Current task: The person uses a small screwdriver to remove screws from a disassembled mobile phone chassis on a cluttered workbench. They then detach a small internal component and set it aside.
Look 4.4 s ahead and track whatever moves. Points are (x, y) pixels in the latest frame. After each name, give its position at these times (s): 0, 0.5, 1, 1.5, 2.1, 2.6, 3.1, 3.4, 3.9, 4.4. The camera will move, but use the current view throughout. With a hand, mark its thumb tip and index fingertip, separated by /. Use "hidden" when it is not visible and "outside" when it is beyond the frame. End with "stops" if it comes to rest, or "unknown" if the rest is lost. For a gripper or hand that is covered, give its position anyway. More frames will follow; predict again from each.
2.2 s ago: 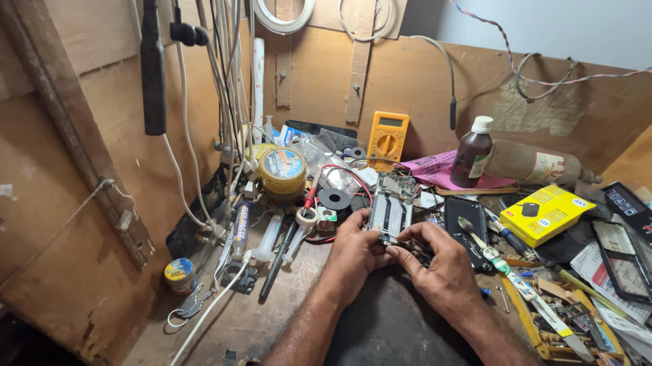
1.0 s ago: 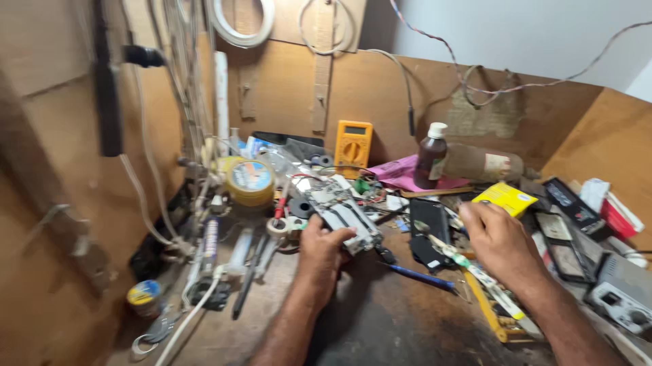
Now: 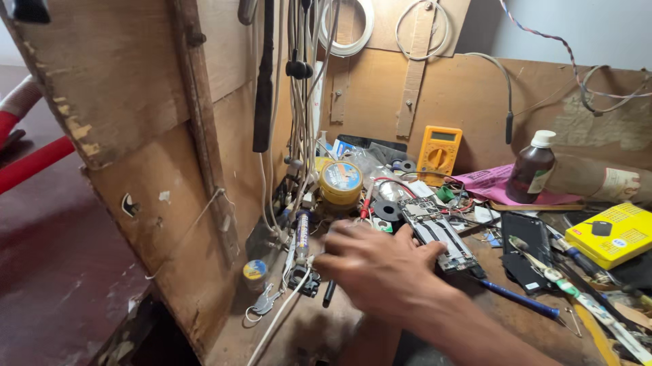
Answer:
disassembled phone chassis: (438, 234) (438, 231) (437, 232) (437, 231) (429, 225) (425, 224) (426, 224) (423, 223) (417, 223) (417, 224)
left hand: (442, 242)/(417, 228) (444, 240)/(435, 230) (443, 244)/(430, 239) (442, 246)/(437, 223) (440, 244)/(431, 224) (438, 243)/(426, 224) (438, 244)/(426, 224) (436, 244)/(424, 225) (436, 242)/(423, 230) (436, 242)/(422, 234)
right hand: (345, 277)/(322, 261) (303, 281)/(306, 280) (299, 230)/(302, 218) (503, 206)/(509, 205) (502, 274)/(522, 262) (480, 273)/(479, 265) (469, 273)/(469, 267) (463, 269)/(467, 271) (465, 264)/(471, 270) (465, 265)/(472, 269)

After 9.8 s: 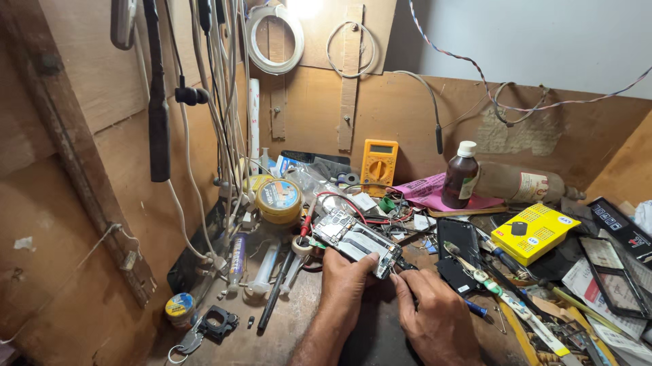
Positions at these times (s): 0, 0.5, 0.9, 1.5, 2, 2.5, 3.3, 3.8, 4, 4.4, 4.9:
disassembled phone chassis: (357, 241) (358, 242) (359, 242) (361, 244) (363, 242) (362, 241) (357, 237) (360, 238) (363, 239) (364, 238) (370, 243)
left hand: (374, 255)/(360, 246) (377, 256)/(361, 243) (376, 254)/(362, 244) (379, 255)/(364, 243) (381, 256)/(366, 243) (378, 255)/(366, 242) (375, 251)/(362, 237) (377, 254)/(365, 239) (378, 255)/(369, 240) (380, 256)/(367, 236) (385, 259)/(378, 244)
right hand: (397, 281)/(403, 277) (398, 280)/(405, 276) (398, 278)/(404, 274) (400, 280)/(404, 275) (402, 278)/(407, 272) (400, 285)/(403, 274) (396, 290)/(401, 278) (417, 274)/(419, 267) (416, 273)/(420, 265) (411, 277)/(416, 268) (416, 273)/(421, 268)

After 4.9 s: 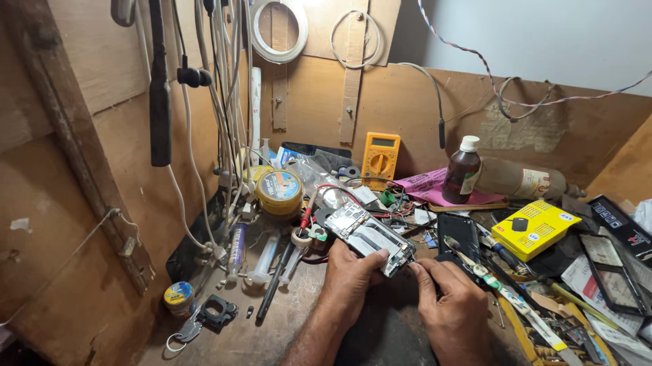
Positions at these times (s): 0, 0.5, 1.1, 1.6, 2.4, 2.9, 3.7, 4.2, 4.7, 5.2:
disassembled phone chassis: (370, 236) (371, 241) (370, 236) (375, 238) (380, 249) (379, 246) (388, 216) (384, 223) stops
small circuit board: hidden hidden (442, 256) (440, 259) (436, 263) (444, 258) (438, 260) (427, 273) (420, 273) (421, 276)
left hand: (385, 252)/(378, 237) (385, 255)/(379, 240) (385, 254)/(368, 231) (389, 254)/(372, 233) (382, 246)/(374, 238) (382, 237)/(365, 213) (386, 210)/(377, 193) (419, 271)/(420, 271) (412, 268)/(417, 266) (414, 273)/(416, 270)
right hand: (416, 266)/(421, 261) (423, 266)/(426, 259) (444, 266)/(447, 262) (430, 274)/(432, 256) (443, 271)/(447, 263) (452, 265)/(449, 257) (448, 265)/(444, 256) (435, 270)/(435, 252) (431, 278)/(434, 276) (431, 280)/(436, 278)

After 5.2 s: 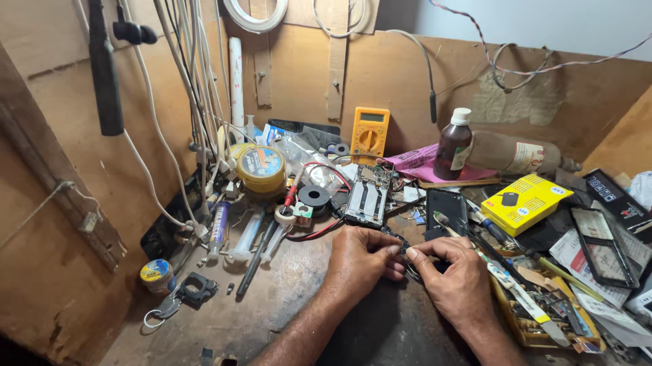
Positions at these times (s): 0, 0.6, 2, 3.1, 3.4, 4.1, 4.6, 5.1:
small blue screwdriver: hidden (420, 266) (437, 267) (434, 269) (435, 267) (440, 267) (444, 266) (443, 261)
small circuit board: (403, 250) (402, 244) (403, 249) (361, 255) (364, 254) (374, 268) stops
left hand: (396, 247)/(399, 244) (391, 234)/(397, 239) (390, 246)/(389, 229) (336, 238)/(343, 229) (350, 253)/(358, 243) (356, 266)/(365, 237) (359, 270)/(365, 234) (347, 255)/(354, 233)
right hand: (413, 254)/(419, 251) (415, 249)/(418, 243) (417, 251)/(422, 248) (405, 267)/(415, 259) (406, 268)/(418, 261) (416, 267)/(430, 259) (424, 263)/(432, 259) (428, 259)/(435, 254)

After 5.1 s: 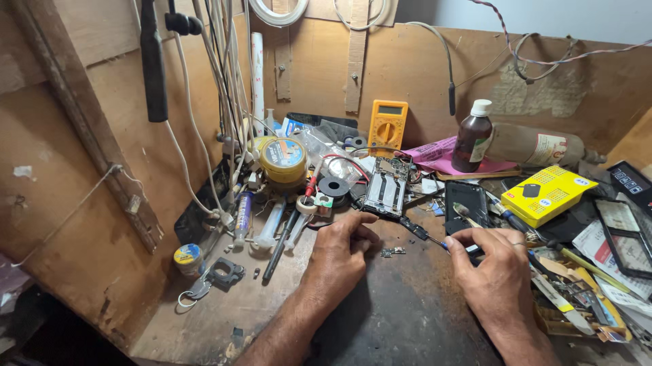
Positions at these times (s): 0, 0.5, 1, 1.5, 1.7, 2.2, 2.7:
small blue screwdriver: (464, 249) (436, 241) (457, 251) hidden hidden hidden hidden
small circuit board: (393, 251) (396, 250) (403, 253) (414, 243) stops
left hand: (369, 241)/(375, 220) (385, 254)/(385, 230) (404, 253)/(391, 246) (401, 233)/(403, 236) (401, 232)/(403, 234) (397, 238)/(404, 232) (398, 238)/(401, 229)
right hand: (449, 246)/(456, 241) (430, 261)/(407, 244) (437, 247)/(433, 229) (426, 254)/(427, 241) stops

